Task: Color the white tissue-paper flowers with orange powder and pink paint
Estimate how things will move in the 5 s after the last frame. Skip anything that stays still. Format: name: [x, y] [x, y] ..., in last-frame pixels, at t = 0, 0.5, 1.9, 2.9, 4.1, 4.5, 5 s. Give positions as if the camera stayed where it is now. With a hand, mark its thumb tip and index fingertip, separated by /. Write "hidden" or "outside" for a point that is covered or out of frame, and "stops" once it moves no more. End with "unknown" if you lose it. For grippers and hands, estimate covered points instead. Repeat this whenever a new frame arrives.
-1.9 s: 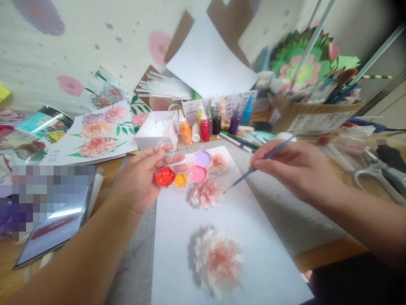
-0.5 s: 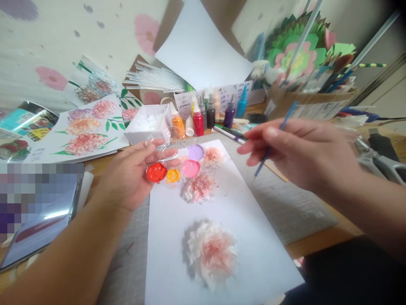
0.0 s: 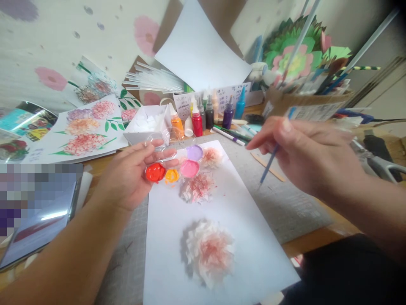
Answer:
thin blue paintbrush: [275, 151] [246, 159] [252, 156] [258, 143] [248, 159] [247, 159] [249, 156]
left hand: [156, 146]/[159, 143] [156, 146]/[158, 143] [155, 146]/[161, 142] [162, 150]/[168, 147] [159, 149]/[162, 145] stops
right hand: [270, 123]/[251, 152] [239, 143]/[244, 167] [248, 135]/[248, 159] [257, 136]/[248, 152] [253, 138]/[251, 157] [249, 139]/[250, 160] [252, 136]/[251, 158]

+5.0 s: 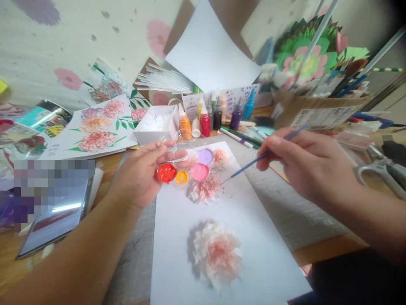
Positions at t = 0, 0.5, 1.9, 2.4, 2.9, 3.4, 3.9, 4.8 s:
thin blue paintbrush: [260, 158] [261, 160] [265, 161] [260, 164] [264, 162] [258, 167] [254, 169] [258, 163]
right hand: [264, 138]/[263, 161] [262, 141]/[260, 163] [264, 144]/[263, 166] [263, 147]/[261, 170] [261, 148]/[260, 171] [257, 156]/[259, 177] [251, 159]/[253, 176] [256, 149]/[255, 170]

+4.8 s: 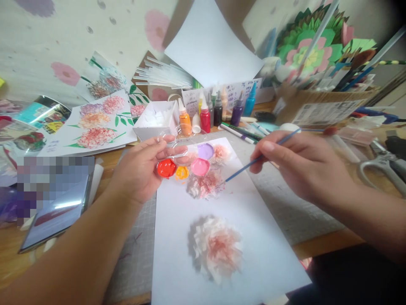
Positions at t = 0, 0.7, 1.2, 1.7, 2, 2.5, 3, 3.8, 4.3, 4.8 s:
thin blue paintbrush: [259, 158] [260, 149] [252, 147] [250, 144] [249, 143] [245, 145] [246, 146] [251, 148] [256, 143] [258, 144]
right hand: [258, 143]/[256, 165] [266, 128]/[261, 149] [253, 130]/[255, 145] [250, 128]/[255, 139] [251, 125]/[255, 138] [246, 128]/[249, 142] [248, 127]/[250, 142] [250, 137]/[250, 156] [258, 127]/[256, 144] [261, 130]/[257, 148]

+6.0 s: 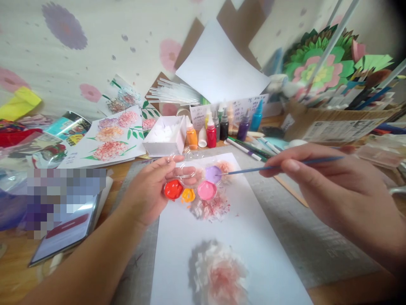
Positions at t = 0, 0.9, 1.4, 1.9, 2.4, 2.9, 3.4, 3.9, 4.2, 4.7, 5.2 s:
thin blue paintbrush: [280, 167] [266, 175] [267, 175] [268, 173] [272, 175] [276, 176] [265, 176] [297, 161] [286, 174] [276, 177] [262, 179]
left hand: [178, 163]/[182, 159] [171, 158]/[175, 158] [173, 159]/[176, 157] [174, 159]/[175, 156] [170, 161]/[175, 156] [168, 162]/[176, 157] [172, 160]/[177, 156] [174, 161]/[178, 158] [179, 164]/[184, 160] [173, 161]/[178, 157] [173, 160]/[177, 157]
right hand: [276, 161]/[270, 173] [268, 163]/[265, 175] [268, 163]/[266, 177] [270, 165]/[267, 178] [273, 165]/[273, 184] [276, 171]/[269, 183] [268, 168]/[262, 181] [311, 152]/[302, 155] [285, 173]/[276, 177] [282, 164]/[279, 174] [262, 171]/[259, 182]

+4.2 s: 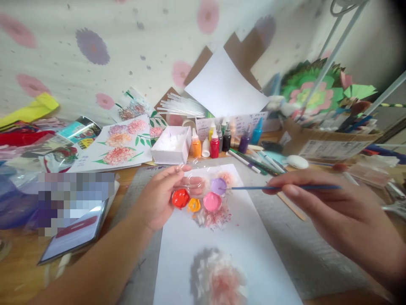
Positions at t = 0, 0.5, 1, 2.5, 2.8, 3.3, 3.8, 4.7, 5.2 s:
clear plastic paint palette: [197, 192] [193, 186] [194, 186] [193, 255] [145, 261] [147, 263] [157, 229] [183, 176] [184, 176]
thin blue paintbrush: [282, 188] [274, 189] [262, 191] [333, 220] [294, 215] [255, 193] [261, 191] [274, 201] [274, 199]
left hand: [185, 172]/[190, 169] [181, 169]/[184, 166] [180, 168]/[184, 166] [170, 226]/[178, 220] [121, 248]/[133, 234] [124, 253]/[136, 239] [135, 222]/[147, 211] [170, 165]/[175, 163] [171, 166]/[178, 163]
right hand: [282, 187]/[274, 190] [279, 179]/[276, 187] [262, 184]/[259, 194] [382, 184]/[364, 204] [315, 181]/[321, 202] [255, 177]/[253, 173] [259, 173]/[261, 186] [269, 183]/[277, 204] [273, 183]/[276, 201]

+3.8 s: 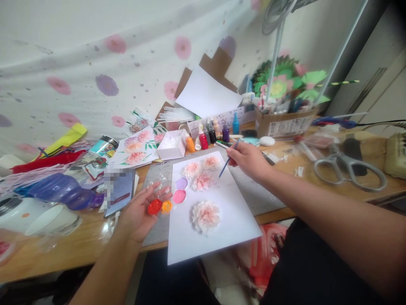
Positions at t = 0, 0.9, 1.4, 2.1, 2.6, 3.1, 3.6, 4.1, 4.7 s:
clear plastic paint palette: [167, 195] [180, 163] [181, 163] [180, 163] [179, 164] [179, 165] [179, 164] [177, 165] [176, 168]
left hand: [153, 191]/[159, 184] [170, 156]/[173, 154] [171, 157]/[175, 154] [170, 156]/[174, 154] [170, 157]/[174, 154] stops

